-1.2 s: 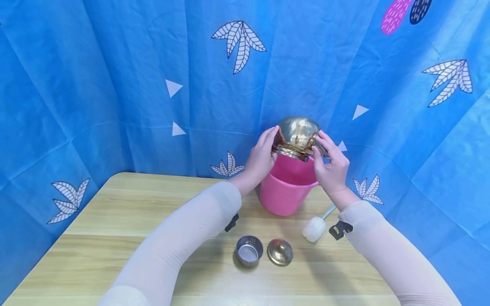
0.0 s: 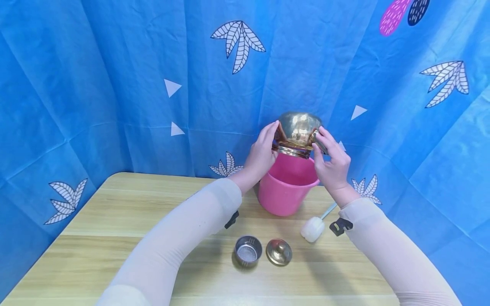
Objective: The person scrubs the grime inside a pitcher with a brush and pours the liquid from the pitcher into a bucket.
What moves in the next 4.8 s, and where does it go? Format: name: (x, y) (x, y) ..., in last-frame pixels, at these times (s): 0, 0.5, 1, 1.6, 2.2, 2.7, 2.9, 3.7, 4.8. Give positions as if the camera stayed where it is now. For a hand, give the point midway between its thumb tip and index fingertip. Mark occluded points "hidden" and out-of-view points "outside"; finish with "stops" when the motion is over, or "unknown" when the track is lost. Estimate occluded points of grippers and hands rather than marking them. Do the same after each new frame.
right hand: (313, 139) (313, 139) (311, 139) (310, 140) (310, 142) (309, 142) (308, 142) (307, 144) (305, 146)

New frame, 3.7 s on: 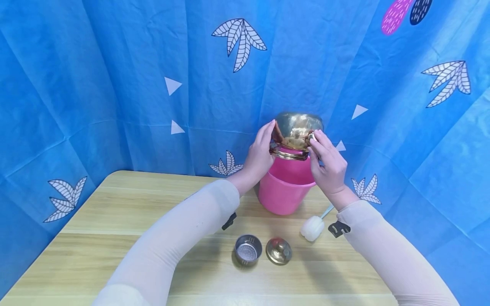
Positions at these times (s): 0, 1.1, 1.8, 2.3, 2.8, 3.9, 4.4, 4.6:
gold metal teapot: (296, 133) (294, 138) (292, 139) (292, 142) (291, 145) (288, 148) (287, 150) (285, 150)

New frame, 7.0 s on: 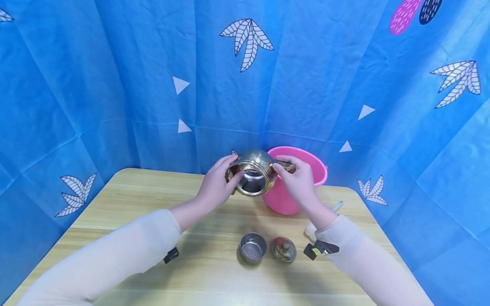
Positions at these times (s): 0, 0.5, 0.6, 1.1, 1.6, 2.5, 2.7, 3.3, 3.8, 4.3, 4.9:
gold metal teapot: (253, 173) (245, 180) (242, 182) (233, 189) (225, 195) (215, 204) (213, 208) (210, 212) (207, 214) stops
left hand: (238, 165) (229, 173) (227, 174) (217, 180) (210, 185) (200, 193) (199, 195) (196, 198) (194, 200) stops
right hand: (272, 162) (262, 169) (260, 170) (250, 177) (242, 182) (232, 190) (231, 192) (228, 196) (226, 198) stops

